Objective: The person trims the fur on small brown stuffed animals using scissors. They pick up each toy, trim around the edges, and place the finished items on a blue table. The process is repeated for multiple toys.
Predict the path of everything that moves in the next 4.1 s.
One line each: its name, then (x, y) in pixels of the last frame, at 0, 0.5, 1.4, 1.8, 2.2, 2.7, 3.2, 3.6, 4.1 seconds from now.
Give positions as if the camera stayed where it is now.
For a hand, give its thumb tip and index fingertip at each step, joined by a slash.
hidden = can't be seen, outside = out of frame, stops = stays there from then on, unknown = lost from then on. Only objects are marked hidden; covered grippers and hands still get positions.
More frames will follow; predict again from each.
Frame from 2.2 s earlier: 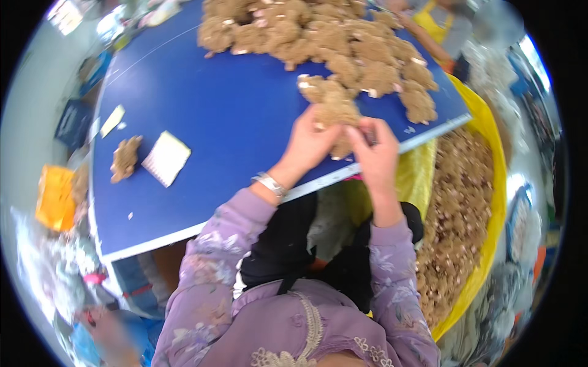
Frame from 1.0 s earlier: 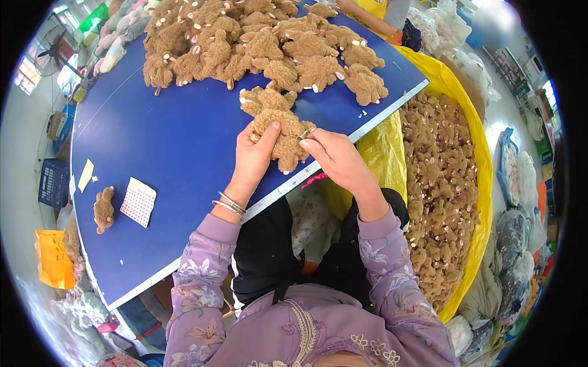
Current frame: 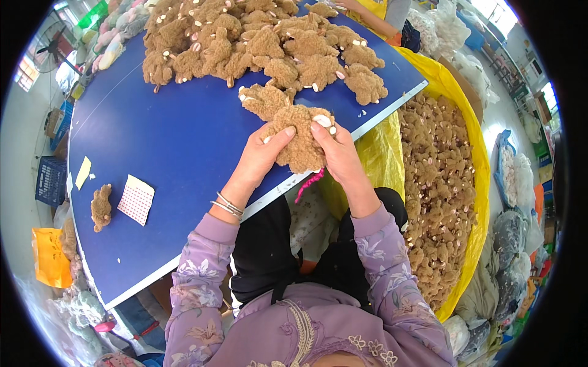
brown plush toy: (300, 138) (282, 128) (283, 130) (290, 137) (288, 136) (289, 132) (288, 128) (283, 128) (288, 133)
thread snips with pink cord: (331, 134) (317, 141) (333, 149) (331, 156) (326, 155) (324, 143) (333, 167) (319, 160) (324, 171)
left hand: (287, 127)/(291, 120) (258, 114)/(269, 107) (279, 125)/(280, 113) (286, 131)/(290, 119) (286, 130)/(288, 118) (283, 129)/(285, 116) (271, 119)/(275, 107) (274, 121)/(278, 109) (275, 123)/(280, 110)
right hand: (313, 125)/(306, 122) (295, 140)/(296, 136) (306, 151)/(313, 134) (307, 155)/(313, 144) (307, 148)/(317, 141) (313, 152)/(324, 145) (314, 164)/(315, 154) (294, 166)/(302, 155) (308, 176)/(322, 172)

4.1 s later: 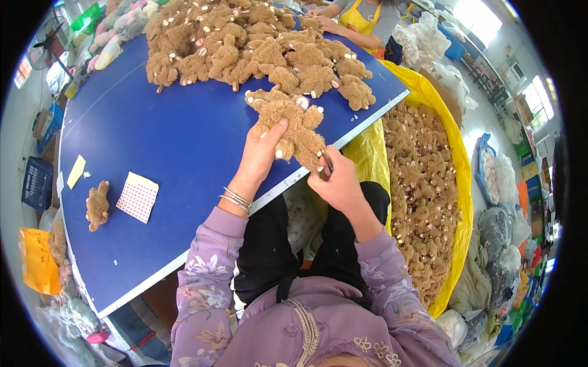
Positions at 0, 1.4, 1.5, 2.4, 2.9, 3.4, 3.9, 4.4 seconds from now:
brown plush toy: (294, 131) (307, 138) (307, 138) (324, 139) hidden hidden hidden hidden
brown plush toy: (264, 98) (264, 98) (264, 98) (264, 98) (279, 106) (299, 139) (304, 134) (303, 122)
thread snips with pink cord: (326, 165) (341, 155) (343, 155) (357, 155) (356, 169) (352, 155) (349, 155) (336, 154)
left hand: (283, 121)/(285, 112) (294, 127)/(300, 118) (294, 127)/(301, 118) (280, 119)/(285, 118) (281, 121)/(270, 98) (285, 133)/(293, 128) (293, 130)/(298, 122) (301, 130)/(314, 136)
right hand: (311, 170)/(324, 166) (317, 159)/(317, 148) (320, 159)/(320, 147) (344, 154)/(344, 148) (345, 167)/(339, 170) (337, 152)/(333, 153) (326, 157)/(332, 147) (326, 151)/(322, 142)

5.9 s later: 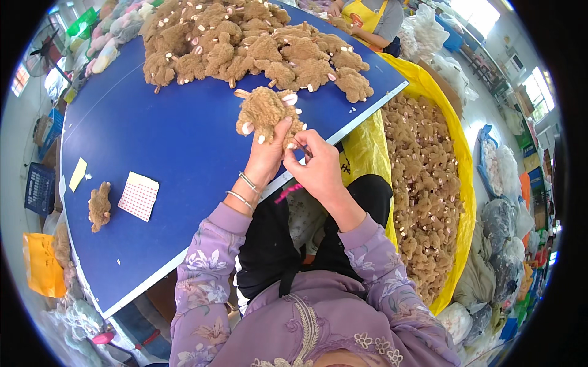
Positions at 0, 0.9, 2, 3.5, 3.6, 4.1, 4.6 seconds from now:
brown plush toy: (269, 117) (273, 120) (314, 133) (311, 142) (316, 142) (450, 160) hidden
brown plush toy: (279, 74) (279, 74) (279, 74) (279, 74) (279, 74) (283, 73) (310, 113)
thread snips with pink cord: (306, 152) (317, 156) hidden (338, 136) (340, 135) (344, 129) (332, 122)
left hand: (289, 119)/(287, 107) (292, 119)/(292, 111) (303, 131)/(307, 133) (299, 128)/(295, 146) (300, 127)/(295, 146) (314, 85)/(305, 64) (287, 106)/(284, 89)
right hand: (290, 147)/(299, 142) (301, 150)/(313, 151) (329, 131)/(328, 131) (326, 134)/(320, 135) (336, 130)/(328, 130) (332, 125)/(325, 130) (322, 117)/(319, 122)

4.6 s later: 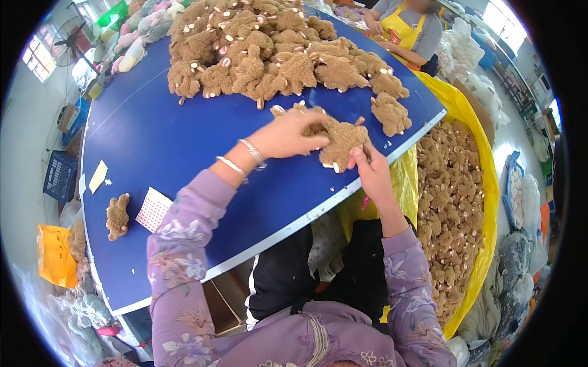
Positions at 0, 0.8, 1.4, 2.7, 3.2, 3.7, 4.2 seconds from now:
brown plush toy: (343, 144) (337, 142) (350, 136) (379, 213) (361, 246) (366, 220) (355, 217)
brown plush toy: (303, 121) (304, 154) stops
thread snips with pink cord: (366, 158) (360, 168) (357, 155) (411, 218) (405, 229) (392, 238) (378, 247)
bunch of brown plush toys: (265, 57) (284, 84) (302, 93) (300, 126) stops
left hand: (319, 138)/(318, 116) (271, 58)/(256, 52) (298, 86)/(286, 73) (358, 238)/(358, 207) (359, 239)/(365, 227) (360, 218)/(363, 203) (356, 218)/(360, 205)
right hand: (356, 151)/(351, 156) (348, 164)/(353, 166) (350, 150)/(358, 147) (398, 210)/(391, 209) (388, 226)/(383, 229) (385, 234)/(369, 234) (365, 243)/(375, 233)

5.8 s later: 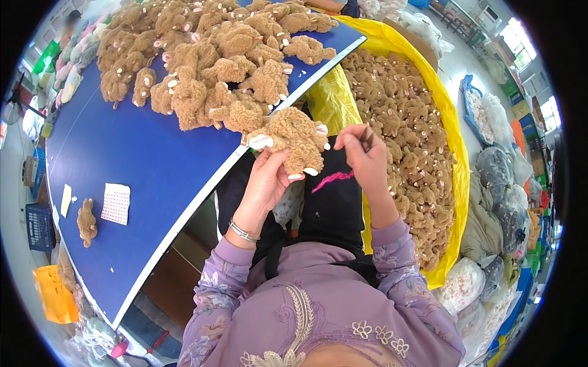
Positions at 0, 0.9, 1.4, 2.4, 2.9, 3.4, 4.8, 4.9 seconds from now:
brown plush toy: (294, 141) (288, 139) (296, 147) (302, 155) (418, 82) hidden hidden hidden
brown plush toy: (241, 116) (241, 116) (241, 116) (241, 116) (241, 116) (244, 111) (266, 136) (264, 134)
thread snips with pink cord: (366, 139) (326, 165) (349, 134) (330, 127) (412, 125) (339, 134) (338, 144) (333, 154)
left hand: (284, 151)/(290, 139) (288, 152)/(285, 138) (301, 163)/(298, 143) (306, 172)/(307, 148) (277, 136)/(270, 116) (243, 134)/(242, 124) (246, 129)/(251, 119) (244, 128)/(249, 119)
right hand: (346, 136)/(341, 134) (309, 169)/(318, 150) (325, 134)/(326, 128) (312, 122)/(304, 132) (401, 103)/(392, 95) (326, 131)/(318, 135) (317, 146)/(312, 134) (313, 150)/(313, 130)

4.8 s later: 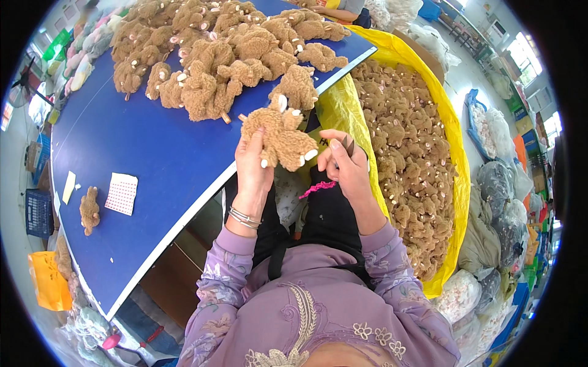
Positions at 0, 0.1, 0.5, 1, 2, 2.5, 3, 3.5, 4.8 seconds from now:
brown plush toy: (279, 137) (277, 135) (284, 137) (461, 132) hidden hidden hidden hidden hidden
brown plush toy: (297, 86) (297, 86) (297, 86) (297, 86) (306, 80) (283, 90) (260, 83) (253, 83) (254, 85)
thread snips with pink cord: (347, 149) (343, 158) (340, 152) (301, 138) (164, 159) stops
left hand: (260, 128)/(265, 120) (257, 128)/(262, 119) (265, 130)/(270, 121) (369, 156)/(374, 126) (157, 149)/(149, 140) (284, 97)/(278, 89) (242, 81)/(243, 71) (240, 85)/(244, 80) (243, 86)/(245, 79)
right hand: (327, 150)/(323, 138) (323, 154)/(325, 134) (320, 144)/(321, 145) (298, 132)/(285, 145) (312, 89)/(311, 78) (307, 65)/(292, 79) (287, 94)/(282, 92) (280, 97)/(277, 78) (281, 108)/(283, 102)

